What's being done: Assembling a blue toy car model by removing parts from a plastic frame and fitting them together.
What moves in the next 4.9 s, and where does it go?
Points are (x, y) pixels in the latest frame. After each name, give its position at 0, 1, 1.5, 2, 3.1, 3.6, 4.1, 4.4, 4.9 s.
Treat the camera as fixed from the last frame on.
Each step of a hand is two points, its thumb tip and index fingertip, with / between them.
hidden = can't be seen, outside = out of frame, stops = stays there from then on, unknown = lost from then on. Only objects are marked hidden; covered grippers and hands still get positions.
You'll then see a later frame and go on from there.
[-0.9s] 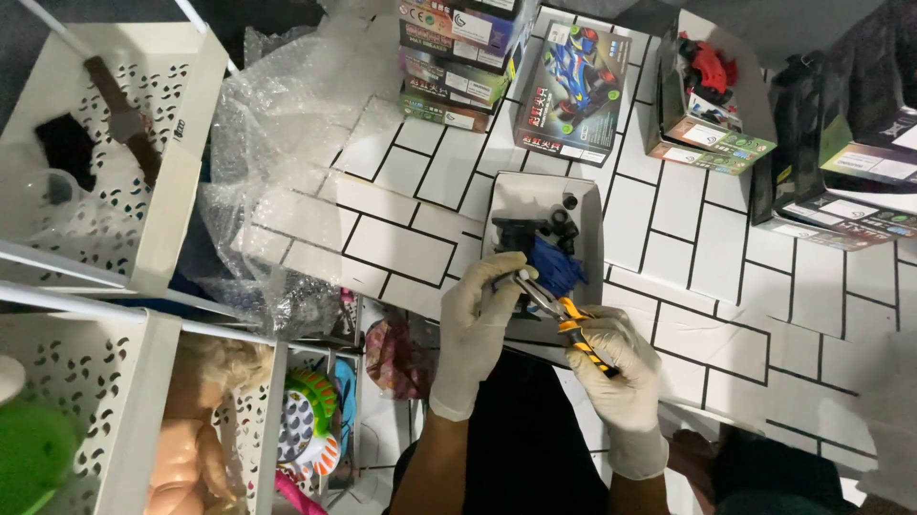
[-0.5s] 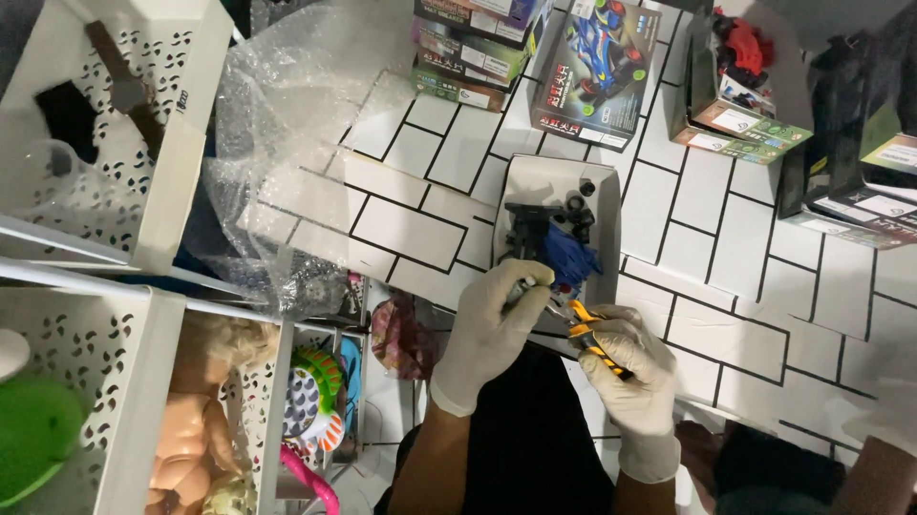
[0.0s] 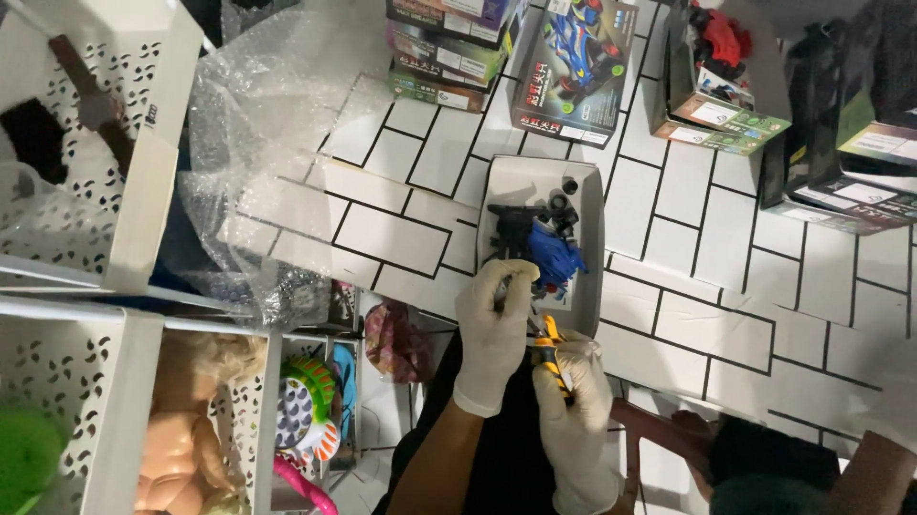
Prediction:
yellow and black pliers: (546, 348) (677, 295) (676, 293) (685, 295) stops
small toy motor: (502, 292) hidden hidden hidden (512, 212) stops
left hand: (525, 275)/(537, 272) (536, 196)/(518, 197) (526, 242)/(506, 221) (522, 261)/(508, 222) (503, 247)/(495, 213) (503, 248)/(495, 201) (529, 216)/(539, 202) (493, 216)/(480, 196) (504, 224)/(493, 194)
right hand: (544, 364)/(547, 377) (660, 318)/(677, 316) (659, 317)/(680, 317) (569, 300)/(584, 274) (556, 285)/(592, 252) (587, 278)/(603, 241) (588, 279)/(596, 245) (592, 270)/(604, 263) (606, 269)/(604, 272)

